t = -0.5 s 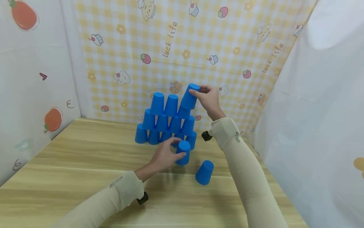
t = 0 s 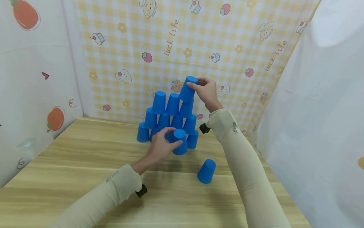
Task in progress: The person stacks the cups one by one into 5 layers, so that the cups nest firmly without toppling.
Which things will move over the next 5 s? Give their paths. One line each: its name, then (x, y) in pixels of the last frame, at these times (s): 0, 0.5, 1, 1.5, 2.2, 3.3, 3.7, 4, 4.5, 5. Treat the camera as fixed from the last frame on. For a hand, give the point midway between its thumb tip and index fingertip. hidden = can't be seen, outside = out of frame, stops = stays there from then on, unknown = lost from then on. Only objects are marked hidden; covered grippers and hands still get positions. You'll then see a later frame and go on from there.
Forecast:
blue plastic cup: (180, 142) (172, 125) (167, 94) (165, 85) stops
left hand: (177, 135) (168, 116) (164, 84) (161, 75) (162, 71) (164, 75) (161, 77) (158, 79) (149, 90) (147, 99)
right hand: (190, 79) (187, 79) (184, 78) (186, 78) (193, 87) (197, 134) (207, 150) (210, 158) (208, 168) (208, 162)

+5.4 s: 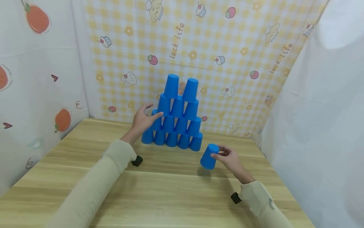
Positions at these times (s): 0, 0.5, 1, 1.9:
blue plastic cup: (210, 156) (207, 130) (203, 98) (189, 65)
left hand: (153, 107) (156, 115) (158, 120) (164, 129)
right hand: (212, 150) (210, 122) (204, 88) (190, 53)

